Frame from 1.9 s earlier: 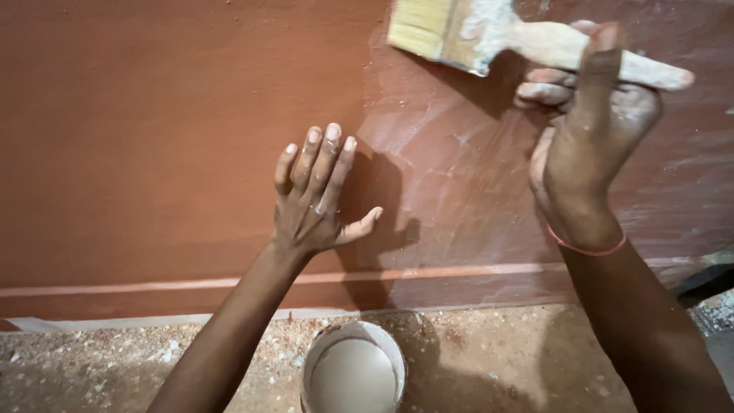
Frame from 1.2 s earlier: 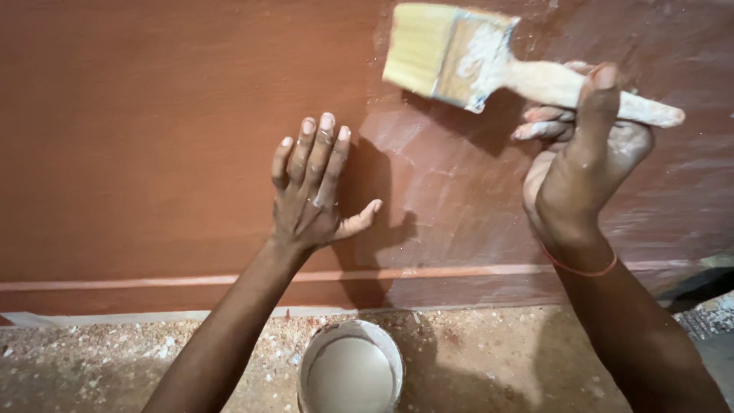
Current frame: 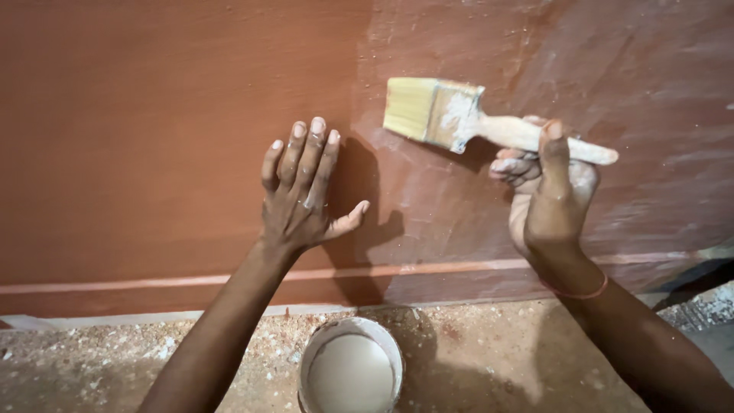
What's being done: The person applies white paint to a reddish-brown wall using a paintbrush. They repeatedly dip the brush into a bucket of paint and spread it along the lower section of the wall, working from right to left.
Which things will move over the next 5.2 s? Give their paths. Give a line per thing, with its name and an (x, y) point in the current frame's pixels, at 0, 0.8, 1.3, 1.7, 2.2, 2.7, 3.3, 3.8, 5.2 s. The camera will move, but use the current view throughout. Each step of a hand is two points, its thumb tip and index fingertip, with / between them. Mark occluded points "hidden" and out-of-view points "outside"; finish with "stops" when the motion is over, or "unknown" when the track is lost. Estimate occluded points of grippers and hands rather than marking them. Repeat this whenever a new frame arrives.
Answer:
wide paintbrush with yellow bristles: (484, 126) (452, 280) (377, 361) (337, 378) (352, 375) (366, 373) (357, 381) (312, 372) (347, 388)
left hand: (365, 197)/(330, 134) (372, 205)/(353, 146) (369, 221)/(362, 169) (362, 254)/(365, 201) (422, 310)/(439, 264) (355, 330)/(366, 282) outside/(356, 383) outside/(350, 401) (316, 272)/(307, 208)
right hand: (560, 130)/(531, 125) (467, 260)/(457, 263) (374, 357)/(386, 353) (346, 382)/(352, 374) (360, 376)/(351, 364) (367, 379)/(366, 367) (356, 385)/(359, 376) (306, 396)/(322, 372) (362, 383)/(367, 378)

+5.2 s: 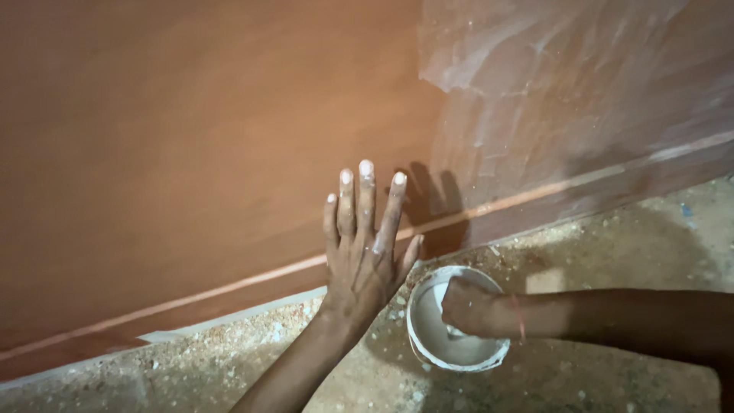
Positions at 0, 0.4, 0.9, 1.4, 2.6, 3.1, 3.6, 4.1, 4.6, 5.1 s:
wide paintbrush with yellow bristles: (453, 327) (440, 314) (437, 280) (452, 293) (480, 257) (483, 241) (489, 233) (494, 226) (487, 242) (496, 264)
left hand: (418, 236)/(398, 174) (419, 226)/(413, 171) (412, 230)/(407, 173) (410, 231)/(400, 175) (408, 232)/(401, 177) (409, 230)/(401, 176) (405, 228)/(398, 171) (408, 230)/(398, 172) (408, 233)/(397, 174) (394, 199)/(354, 129)
right hand: (466, 319)/(469, 314) (460, 322)/(463, 320) (462, 295)/(467, 294) (457, 296)/(472, 280) (506, 250)/(503, 238) (497, 243)/(487, 224) (506, 228)/(503, 216) (500, 223)/(507, 206) (501, 240)/(492, 225) (530, 256)/(507, 239)

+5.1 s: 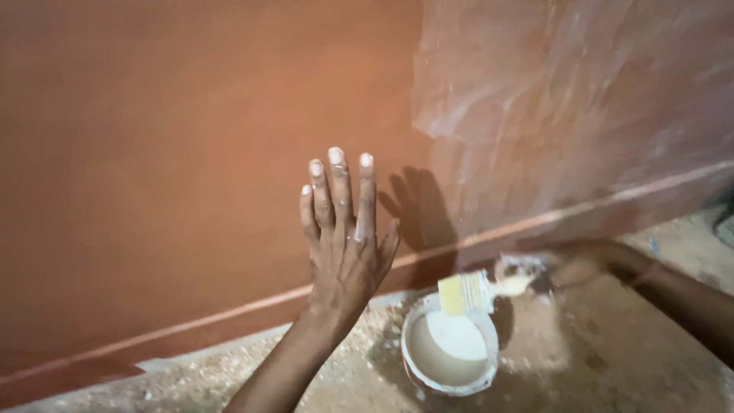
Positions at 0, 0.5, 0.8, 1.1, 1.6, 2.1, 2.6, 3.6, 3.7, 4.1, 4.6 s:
wide paintbrush with yellow bristles: (491, 289) (496, 249) (588, 34) outside (446, 11) outside outside outside (463, 14) (514, 4) (462, 37)
left hand: (396, 221)/(364, 161) (339, 81)/(183, 23) (362, 118)/(250, 25) (354, 132)/(244, 6) (353, 149)/outside (317, 165)/(215, 28) (342, 135)/outside (346, 135)/outside (344, 137)/outside (329, 149)/outside (329, 145)/outside
right hand: (521, 280)/(500, 266) (523, 273)/(513, 231) (622, 117)/(628, 70) (577, 6)/outside (506, 21)/outside outside outside (461, 52)/outside (411, 79)/(433, 14) (560, 34)/outside (532, 21)/(516, 4)

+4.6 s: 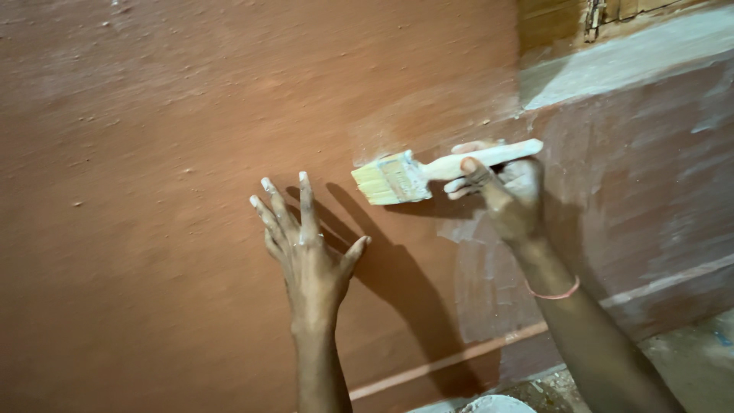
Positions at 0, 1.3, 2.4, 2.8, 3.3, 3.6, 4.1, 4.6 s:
wide paintbrush with yellow bristles: (431, 172) (471, 167) (522, 149) (457, 248) (462, 361) (458, 361) (453, 331) (443, 252)
left hand: (366, 244)/(300, 174) (363, 255)/(302, 178) (363, 258)/(304, 182) (371, 263)/(335, 187) (366, 305)/(355, 269) (365, 308)/(334, 269) (370, 305)/(337, 265) (371, 304)/(338, 264)
right hand: (466, 159)/(459, 150) (504, 148)/(496, 144) (557, 123)/(551, 130) (482, 235)/(474, 242) (496, 383)/(460, 368) (484, 389)/(458, 371) (472, 348)/(454, 332) (461, 252)/(454, 248)

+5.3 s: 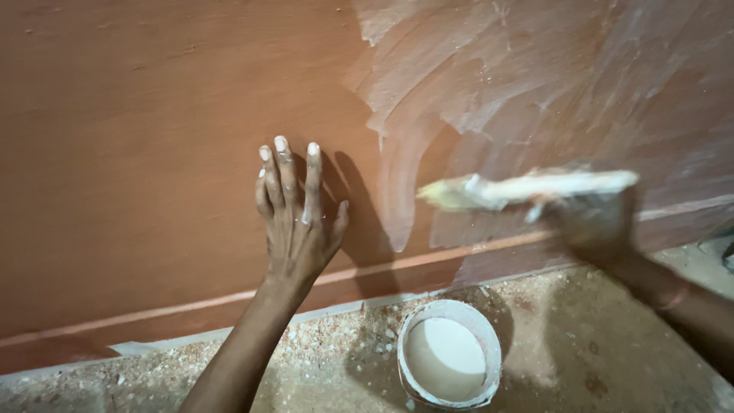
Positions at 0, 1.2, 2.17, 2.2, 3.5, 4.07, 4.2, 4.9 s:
wide paintbrush with yellow bristles: (505, 192) (572, 121) (485, 217) (482, 225) (417, 267) (552, 127) (602, 115) (442, 318)
left hand: (345, 205)/(312, 149) (358, 214)/(333, 158) (353, 210)/(328, 154) (353, 209)/(327, 153) (350, 209)/(323, 155) (353, 214)/(328, 158) (359, 219)/(340, 165) outside
right hand: (549, 190)/(543, 188) (643, 132)/(643, 123) (521, 243)/(505, 224) (523, 247)/(507, 228) (443, 284)/(421, 263) (590, 126)/(588, 121) (647, 123)/(636, 126) (447, 326)/(438, 312)

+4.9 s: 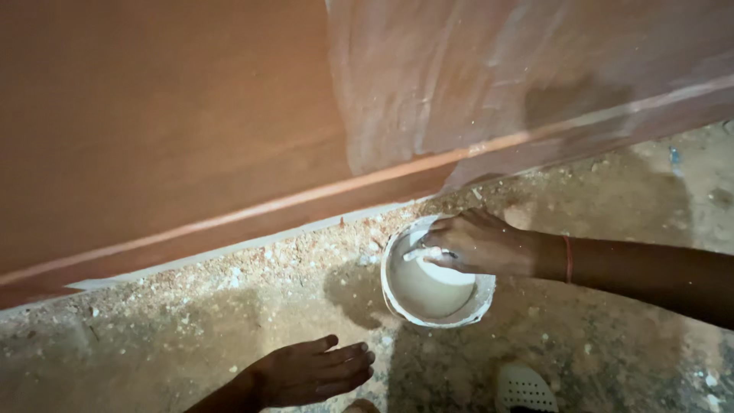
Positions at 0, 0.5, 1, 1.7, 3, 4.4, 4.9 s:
wide paintbrush with yellow bristles: (424, 252) (433, 264) (421, 260) (420, 262) (444, 265) (429, 252) (431, 272)
left hand: (335, 381)/(367, 368) (372, 323)/(369, 316) (395, 302)/(378, 286) (402, 305)/(372, 284) (405, 305)/(371, 287) (401, 301)/(386, 301) (400, 299)/(393, 312)
right hand: (430, 261)/(420, 245) (425, 263)/(432, 257) (432, 271)/(422, 257) (427, 260)/(426, 252) (443, 270)/(448, 262) (446, 255)/(437, 250) (432, 264)/(432, 262)

